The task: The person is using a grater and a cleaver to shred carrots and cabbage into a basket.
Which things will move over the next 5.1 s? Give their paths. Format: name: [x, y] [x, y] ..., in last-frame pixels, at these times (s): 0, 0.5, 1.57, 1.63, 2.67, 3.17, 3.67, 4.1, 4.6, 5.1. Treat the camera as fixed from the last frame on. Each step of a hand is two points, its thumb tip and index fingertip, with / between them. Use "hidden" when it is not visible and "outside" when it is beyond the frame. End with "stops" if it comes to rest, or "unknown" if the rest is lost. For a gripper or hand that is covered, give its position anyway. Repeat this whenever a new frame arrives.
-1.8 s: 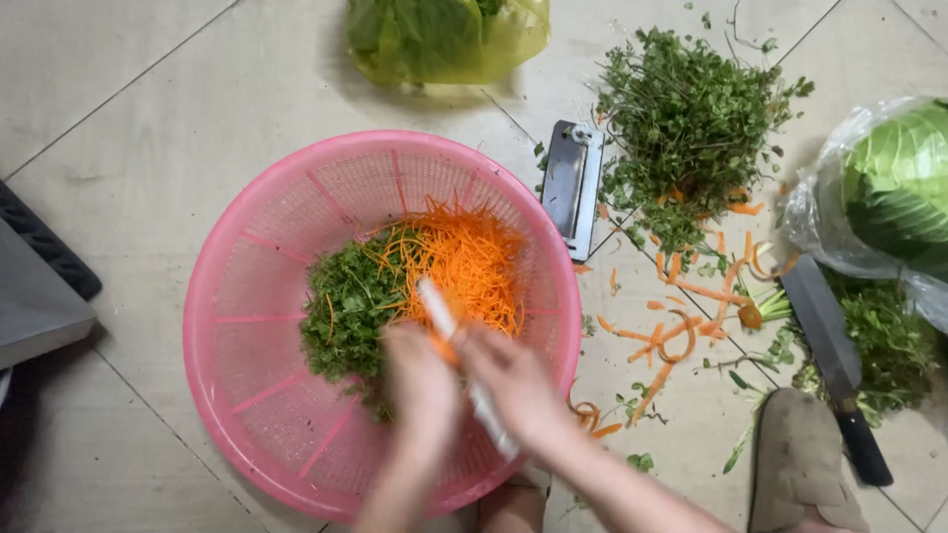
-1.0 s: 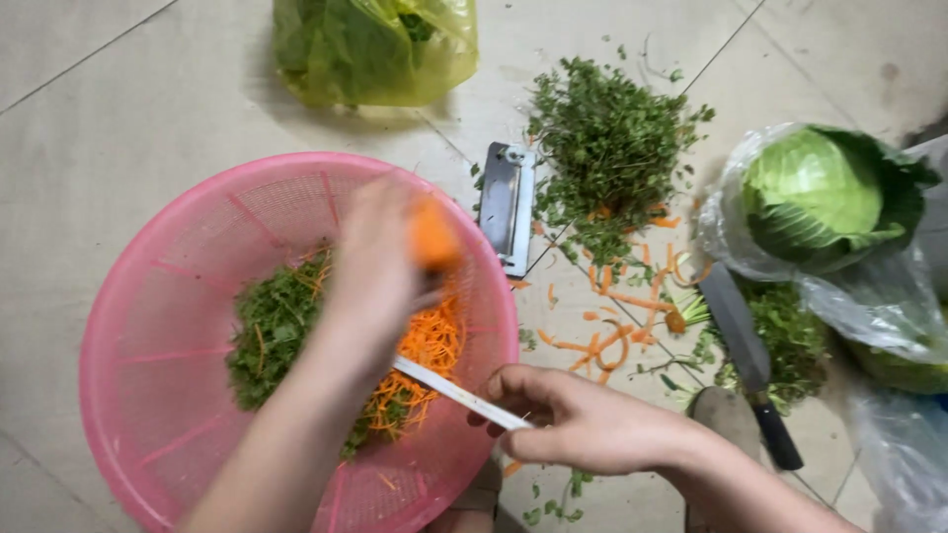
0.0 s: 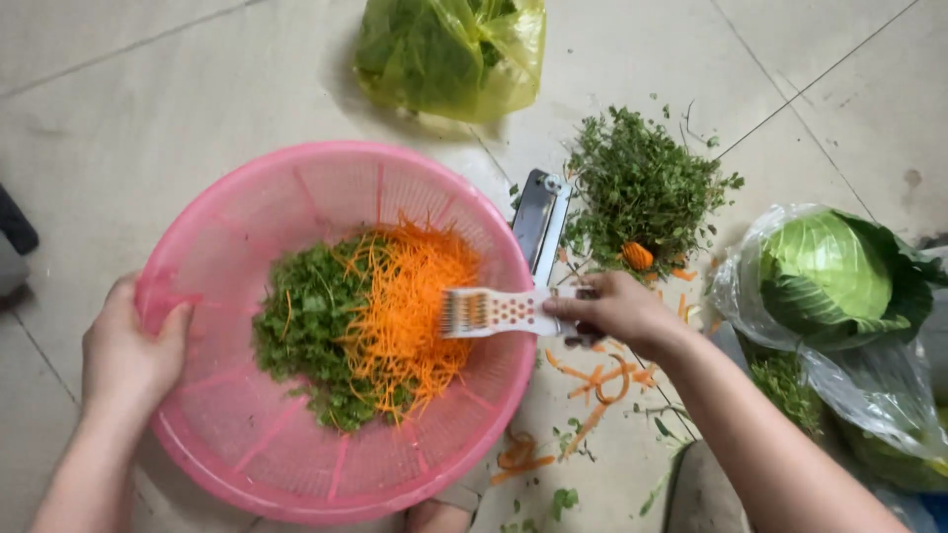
white hand grater: [511, 312] [506, 204] [699, 369] [705, 373] [754, 370] [910, 481] outside stops
pink plastic basket: [336, 332] [340, 324] [409, 238] stops
green cabbage: [841, 278] [841, 278] [841, 278] [841, 278] [841, 278] [841, 278] [841, 278] outside outside [671, 327]
right hand: [555, 294]/[557, 308] [554, 266]/[550, 256] [787, 399]/[746, 392] [786, 403]/[748, 403] [793, 422]/[760, 402] outside/[896, 508] [885, 388]/[872, 376] outside/[877, 342] [947, 322]/outside [796, 437]/[867, 397]

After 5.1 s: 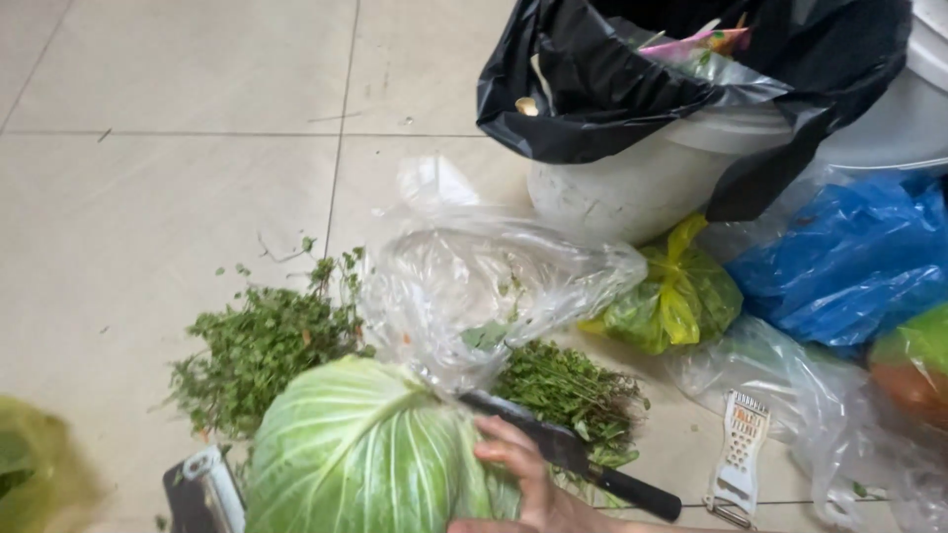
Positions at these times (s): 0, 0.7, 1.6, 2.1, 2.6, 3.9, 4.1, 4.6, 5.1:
green cabbage: [370, 462] outside outside outside outside outside outside outside outside
broad dark green cabbage leaf: hidden hidden [315, 388] [365, 318] stops
curled green cabbage leaf: hidden hidden hidden hidden hidden [372, 440] [398, 434] [348, 422] [328, 291]
left hand: [335, 455]/[361, 445] outside/[310, 527] outside outside [268, 486]/[213, 481] [384, 495]/[298, 504] [378, 506]/[307, 505] [367, 530]/[312, 531] outside
right hand: outside/[460, 468] outside [385, 345]/[384, 343] [420, 521]/[400, 418] outside/[388, 437] [404, 475]/[400, 445] [413, 466]/[415, 449] [384, 414]/[376, 401] [324, 289]/[350, 246]

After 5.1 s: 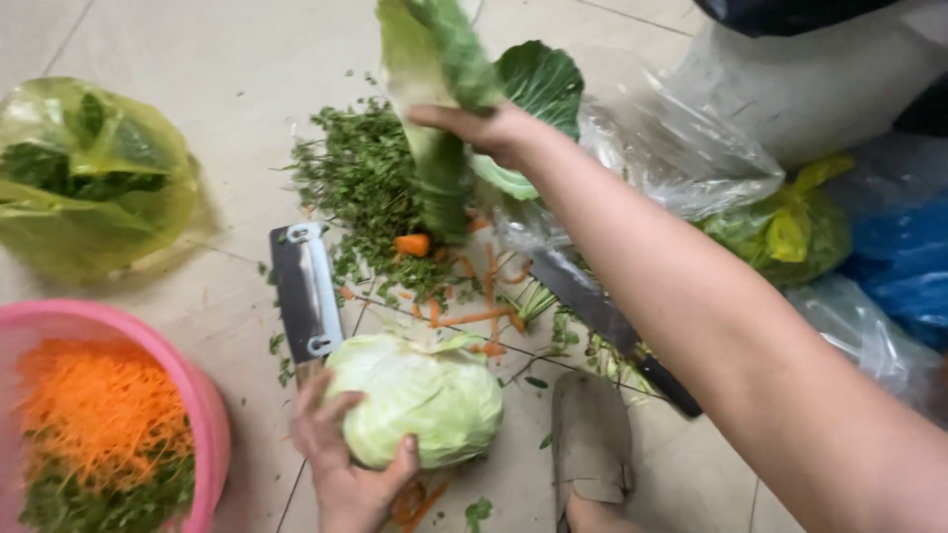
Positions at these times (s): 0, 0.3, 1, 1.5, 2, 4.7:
green cabbage: [415, 400] [395, 377] [381, 322] [389, 314] [393, 316] hidden
curled green cabbage leaf: [437, 96] [400, 86] stops
black-handled knife: [615, 330] [615, 330] [557, 340] [495, 323] [501, 311] [475, 283]
left hand: [409, 430]/[349, 387] [400, 397]/[299, 408] [401, 309]/[284, 312] [410, 298]/[290, 298] [415, 299]/[295, 302] unknown
right hand: [419, 112]/[448, 82] [551, 248]/[558, 235] [580, 375]/[582, 326] [544, 390]/[548, 361] [557, 383]/[566, 372] [549, 344]/[543, 312]

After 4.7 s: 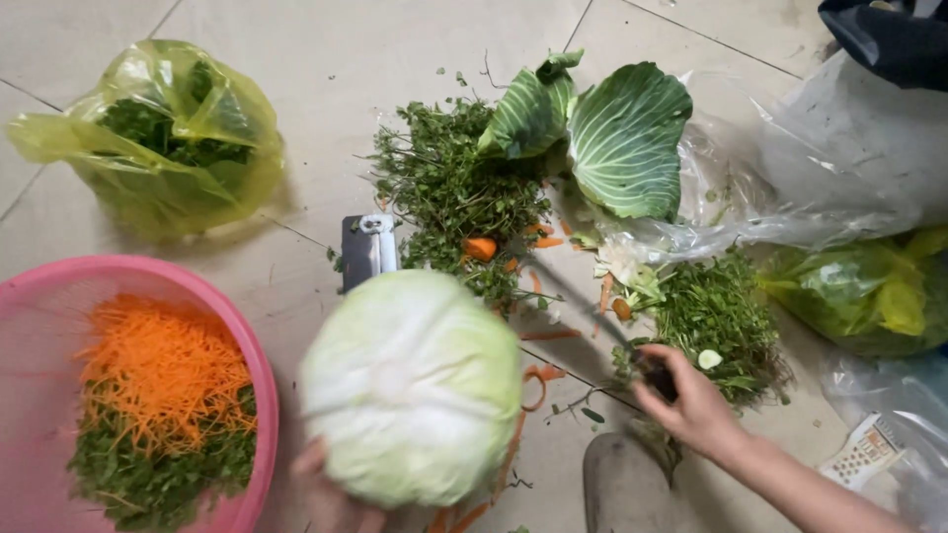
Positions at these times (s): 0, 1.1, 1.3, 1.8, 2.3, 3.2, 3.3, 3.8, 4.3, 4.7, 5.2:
green cabbage: hidden [451, 318] [451, 318] [455, 311] [453, 320] [478, 319] [481, 321] [483, 319] [477, 344] [472, 339] [473, 337]
black-handled knife: [597, 318] [501, 343] [501, 341] [467, 310] [453, 321] [499, 331] [495, 329] [501, 334] [663, 503] [511, 332] outside
right hand: [635, 395]/[634, 360] [557, 432]/[568, 394] [558, 432]/[574, 397] [518, 394]/[549, 380] [472, 369]/[502, 358] [545, 415]/[565, 400] [535, 402]/[557, 390] [549, 414]/[568, 400] outside [543, 394]/[566, 385] outside

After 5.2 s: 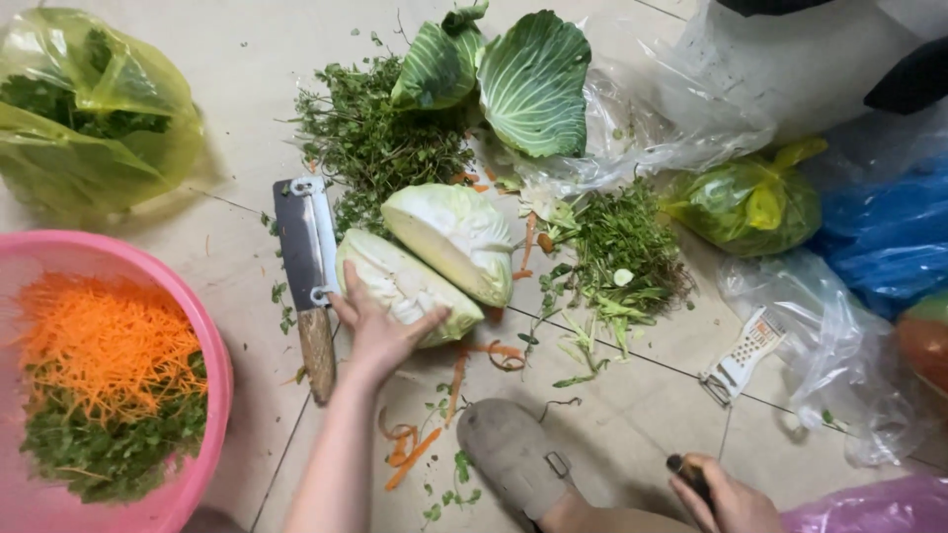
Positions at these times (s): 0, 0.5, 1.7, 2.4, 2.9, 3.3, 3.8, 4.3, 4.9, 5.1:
green cabbage: [407, 289] [384, 314] [82, 409] [160, 419] [199, 453] [283, 478] [359, 500] outside outside outside
light green cabbage leaf: hidden hidden [447, 362] [662, 174] stops
black-handled knife: [652, 440] [554, 271] [557, 306] stops
wooden-handled slicing cleaver: [305, 246] [305, 246] [305, 246] [328, 254] [299, 258] [300, 203] [343, 216] outside [377, 355] [324, 328]
left hand: [456, 329]/[342, 265] [362, 326]/[365, 312] [34, 460]/[97, 364] [68, 484]/[148, 398] [115, 519]/[198, 417] unknown
right hand: [667, 485]/[677, 454] [587, 350]/[597, 310] [490, 362]/[484, 343] [311, 383]/[326, 333] [302, 358]/[321, 329] [353, 299]/[359, 268] [383, 312]/[396, 296] [531, 271]/[516, 238] outside/[394, 526] outside

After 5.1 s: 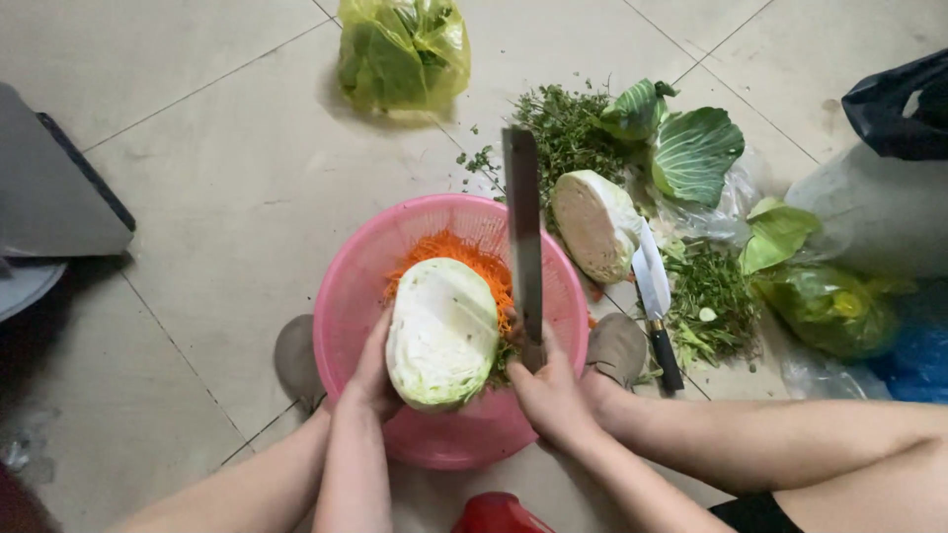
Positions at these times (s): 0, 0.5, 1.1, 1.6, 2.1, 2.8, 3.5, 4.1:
green cabbage: [441, 333] [460, 335] [474, 303] [479, 302] [493, 310] [491, 312] [493, 316] [489, 306]
wooden-handled slicing cleaver: [523, 230] [529, 245] [514, 213] [530, 285] [523, 248] [519, 250] [522, 259] [533, 288]
left hand: [389, 306]/[436, 306] [463, 363]/[428, 305] [487, 343]/[449, 256] [496, 337]/[478, 282] [495, 344]/[471, 276] [494, 345]/[472, 276] [500, 344]/[474, 277] [492, 342]/[468, 286]
right hand: [512, 360]/[514, 321] [496, 344]/[501, 341] [527, 317]/[554, 294] [554, 392]/[545, 370] [541, 345]/[534, 331] [536, 346]/[528, 332] [542, 348]/[533, 336] [555, 379]/[543, 359]

